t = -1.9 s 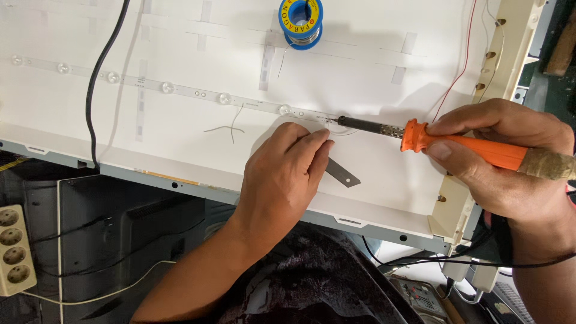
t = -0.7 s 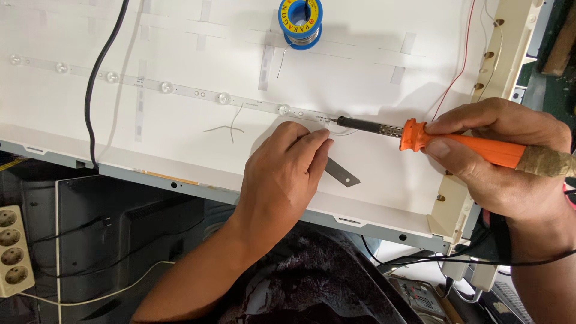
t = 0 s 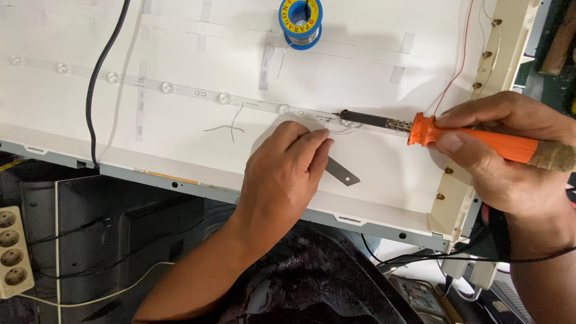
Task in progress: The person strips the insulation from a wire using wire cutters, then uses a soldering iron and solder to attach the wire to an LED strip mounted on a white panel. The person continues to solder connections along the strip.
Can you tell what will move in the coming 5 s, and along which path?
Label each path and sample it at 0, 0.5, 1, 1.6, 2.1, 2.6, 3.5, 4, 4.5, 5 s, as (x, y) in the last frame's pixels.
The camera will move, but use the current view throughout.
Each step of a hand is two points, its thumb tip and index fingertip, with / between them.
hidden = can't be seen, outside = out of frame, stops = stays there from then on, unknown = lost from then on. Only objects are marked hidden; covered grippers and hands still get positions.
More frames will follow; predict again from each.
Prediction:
orange-handled soldering iron: (448, 137) (465, 143) (508, 300) outside outside (483, 315) (484, 286) (466, 253) (419, 248) (442, 241)
left hand: (326, 141)/(325, 131) (337, 154)/(332, 128) (347, 165)/(345, 130) (172, 112)/(181, 104) (299, 167)/(310, 139) (365, 157)/(429, 129) (175, 122)/(216, 103) (215, 138)/(238, 111) (190, 134)/(205, 105) (209, 137)/(202, 100)
right hand: (443, 129)/(451, 118) (455, 138)/(468, 125) (508, 298)/(516, 277) outside outside outside/(502, 313) outside/(507, 287) (443, 253)/(464, 255) (392, 263)/(419, 242) (418, 249)/(439, 235)

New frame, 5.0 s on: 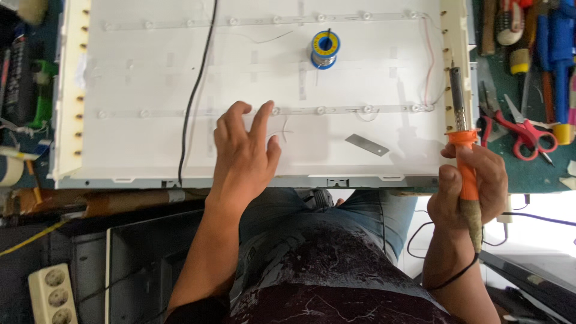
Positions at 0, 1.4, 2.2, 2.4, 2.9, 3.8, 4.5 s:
orange-handled soldering iron: (465, 155) (424, 140) stops
left hand: (271, 137)/(269, 107) (281, 147)/(270, 115) (279, 147)/(272, 115) (281, 147)/(268, 113) (276, 147)/(246, 112) (273, 149)/(245, 119) (272, 150)/(244, 123)
right hand: (452, 166)/(462, 154) (406, 155)/(416, 139) stops

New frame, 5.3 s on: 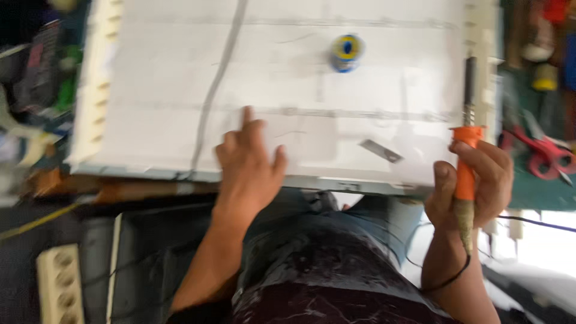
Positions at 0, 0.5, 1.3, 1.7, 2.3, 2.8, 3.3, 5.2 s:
orange-handled soldering iron: (466, 153) (510, 166) (480, 106) (476, 108) (472, 110) (473, 112) (496, 122) hidden
left hand: (281, 150)/(263, 125) (284, 148)/(267, 126) (284, 148)/(269, 126) (285, 148)/(277, 120) (299, 148)/(292, 111) (302, 144)/(292, 106) stops
right hand: (447, 162)/(462, 152) (495, 174)/(511, 165) (465, 117)/(479, 112) (463, 118)/(476, 113) (459, 120)/(471, 116) (459, 121)/(472, 118) (477, 129)/(492, 132) outside

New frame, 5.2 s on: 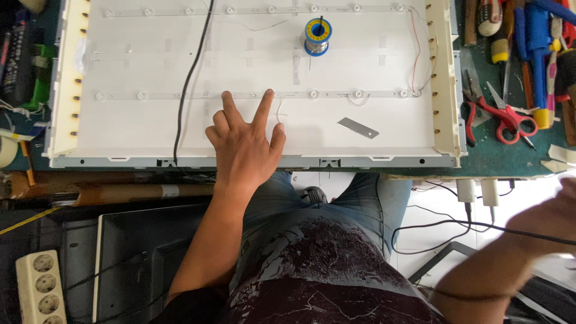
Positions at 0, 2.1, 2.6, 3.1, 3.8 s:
left hand: (279, 124)/(270, 93) (323, 149)/(310, 112) (209, 122)/(185, 99) stops

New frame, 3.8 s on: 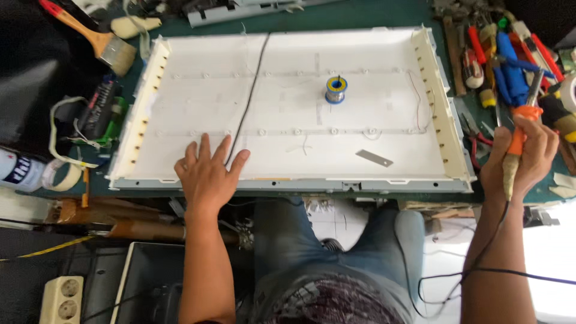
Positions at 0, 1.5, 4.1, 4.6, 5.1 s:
left hand: (243, 153)/(227, 139) (458, 195)/(430, 147) (321, 159)/(292, 123) (308, 159)/(279, 130) (322, 175)/(300, 145)

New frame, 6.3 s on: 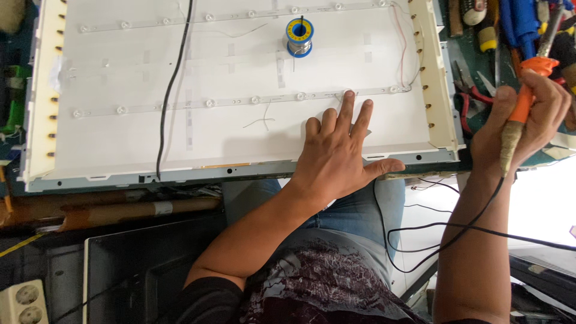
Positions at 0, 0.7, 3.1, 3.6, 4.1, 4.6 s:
left hand: (399, 167)/(367, 102) (358, 159)/(323, 101) (276, 136)/(246, 103) (276, 137)/(245, 104) (330, 153)/(295, 107) (335, 151)/(292, 100)

